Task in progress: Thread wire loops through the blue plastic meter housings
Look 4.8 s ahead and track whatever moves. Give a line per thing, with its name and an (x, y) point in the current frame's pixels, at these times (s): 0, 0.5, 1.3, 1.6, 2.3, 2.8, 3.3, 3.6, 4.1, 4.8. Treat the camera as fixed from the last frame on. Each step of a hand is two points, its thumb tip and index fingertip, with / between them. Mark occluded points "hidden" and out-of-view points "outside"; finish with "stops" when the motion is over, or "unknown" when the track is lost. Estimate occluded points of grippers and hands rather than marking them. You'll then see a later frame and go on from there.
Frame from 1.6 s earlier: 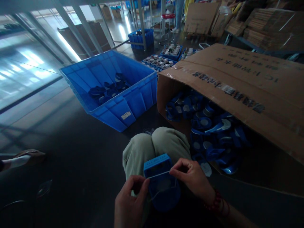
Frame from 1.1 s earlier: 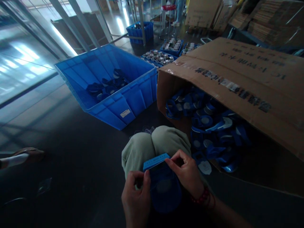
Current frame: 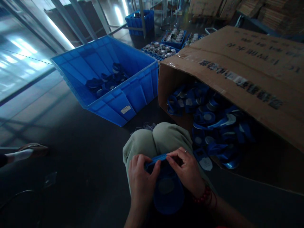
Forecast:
blue plastic meter housing: (166, 184) (172, 198) (174, 209) (175, 210) (179, 221) (178, 222) (177, 222) (177, 223) (180, 225) (182, 226)
left hand: (156, 161)/(151, 164) (154, 185)/(157, 180) (154, 190)/(155, 180) (155, 189)/(155, 180) (154, 190)/(157, 184) (156, 193)/(158, 187) (155, 194)/(158, 188) (156, 194)/(159, 190) (170, 191)/(173, 186) (167, 190)/(172, 185)
right hand: (168, 157)/(167, 159) (178, 176)/(174, 174) (180, 181)/(178, 179) (181, 180)/(177, 178) (182, 173)/(175, 178) (179, 186)/(175, 182) (179, 187)/(174, 184) (178, 187)/(173, 183) (180, 192)/(173, 182) (181, 191)/(177, 186)

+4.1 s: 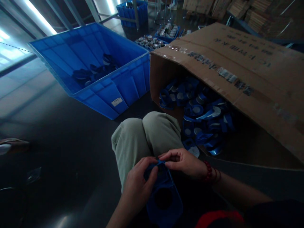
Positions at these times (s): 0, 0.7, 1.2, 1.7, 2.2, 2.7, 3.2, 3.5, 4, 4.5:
left hand: (156, 167)/(159, 164) (154, 167)/(158, 164) (146, 184)/(144, 166) (158, 193)/(140, 167) (157, 192)/(142, 167) unknown
right hand: (165, 167)/(159, 161) (166, 167)/(163, 164) (172, 179)/(165, 159) (169, 197)/(165, 164) (169, 196)/(165, 162) unknown

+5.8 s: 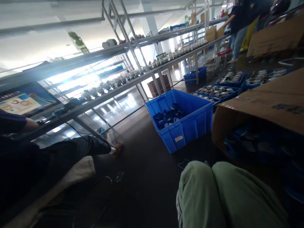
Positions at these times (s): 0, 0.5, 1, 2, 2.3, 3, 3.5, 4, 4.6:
left hand: (206, 194)/(201, 185) outside unknown

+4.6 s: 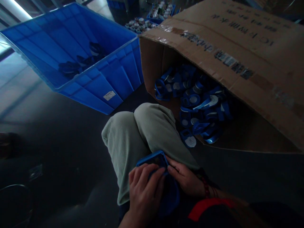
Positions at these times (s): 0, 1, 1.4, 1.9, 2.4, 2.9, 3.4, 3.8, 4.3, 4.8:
left hand: (158, 175)/(162, 171) (159, 175)/(164, 175) (163, 174)/(166, 176) (152, 186)/(141, 165) (151, 180)/(137, 163) (155, 177)/(158, 177) (158, 177)/(161, 176) (143, 184)/(139, 173) (151, 179)/(143, 166) (156, 174)/(149, 165)
right hand: (167, 166)/(159, 152) (169, 170)/(161, 155) (167, 176)/(161, 155) (168, 175)/(161, 155) (163, 179)/(161, 155) (162, 181)/(161, 154) (161, 183)/(159, 153) (163, 180)/(161, 153) (161, 178)/(161, 155) (161, 175)/(160, 154)

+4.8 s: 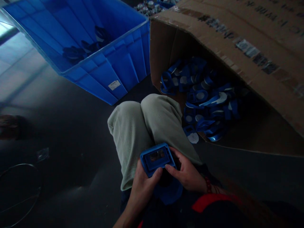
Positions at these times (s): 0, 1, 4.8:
right hand: (166, 166)/(165, 147) (173, 166)/(166, 149) unknown

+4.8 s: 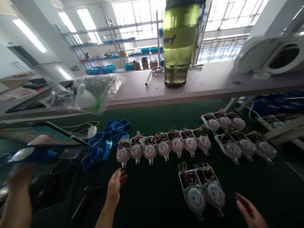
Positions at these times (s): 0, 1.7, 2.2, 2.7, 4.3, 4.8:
set of three white water meters: (246, 145) (246, 145) (240, 144) (243, 151) hidden hidden
left hand: (122, 172)/(123, 170) (176, 166)/(171, 163) (234, 148)/(217, 142) (239, 160)/(221, 150) (225, 142)/(214, 139) unknown
right hand: (235, 193)/(233, 189) (207, 153)/(207, 148) (259, 137)/(262, 138) (258, 148)/(263, 146) (246, 125)/(248, 124) unknown

